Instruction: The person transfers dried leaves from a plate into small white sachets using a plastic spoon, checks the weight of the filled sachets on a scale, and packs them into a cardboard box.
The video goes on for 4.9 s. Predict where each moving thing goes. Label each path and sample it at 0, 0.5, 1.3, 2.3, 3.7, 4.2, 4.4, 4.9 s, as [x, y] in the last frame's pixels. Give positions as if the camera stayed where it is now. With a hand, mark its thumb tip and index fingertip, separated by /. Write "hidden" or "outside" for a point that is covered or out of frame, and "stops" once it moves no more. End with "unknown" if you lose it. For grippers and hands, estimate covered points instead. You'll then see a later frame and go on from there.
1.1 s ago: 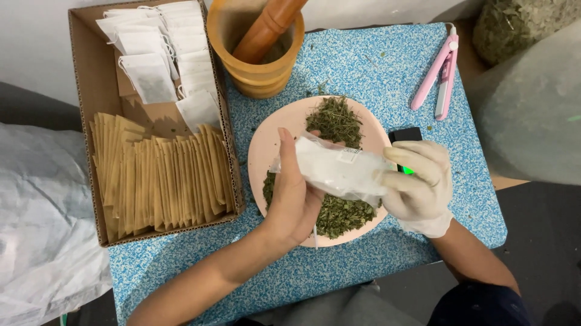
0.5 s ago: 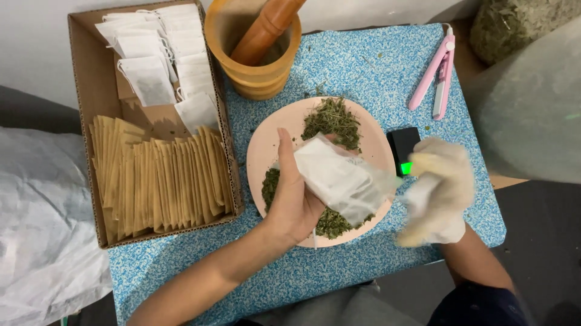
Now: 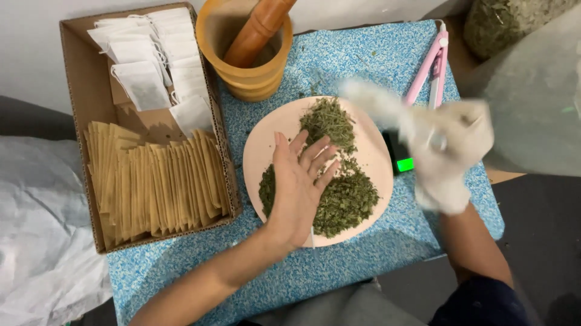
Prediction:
clear plastic packet of white sachets: [377, 102] [373, 73] stops
empty white sachet: [437, 142] [400, 112] hidden [503, 52] [432, 165] [445, 162] [452, 159] [460, 146]
left hand: [272, 130]/[306, 133] [341, 162]/[339, 142] [381, 300]/[373, 304] [368, 265]/[390, 250] [348, 279]/[369, 266] [348, 275]/[370, 267] [351, 278]/[373, 268] [347, 289]/[373, 281]
right hand: [416, 111]/[420, 121] [406, 128]/[387, 90] [412, 88]/[402, 91] [541, 61]/[530, 81] [447, 163]/[453, 134] [461, 167]/[461, 139] [466, 164]/[463, 141] [472, 163]/[459, 167]

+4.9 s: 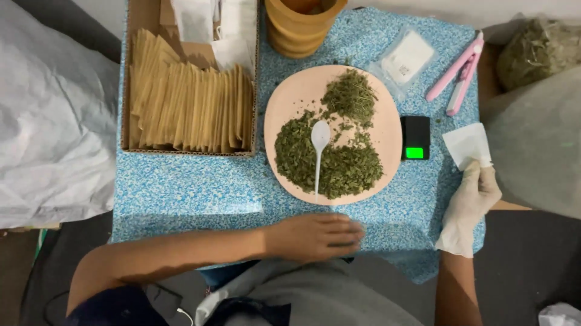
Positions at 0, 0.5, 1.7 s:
empty white sachet: [468, 146] [488, 149] [281, 191]
left hand: [333, 253]/[360, 248] [305, 245]/[331, 235] [293, 233]/[286, 206]
right hand: [475, 163]/[462, 166] [490, 170]/[478, 184] [289, 212]/[304, 212]

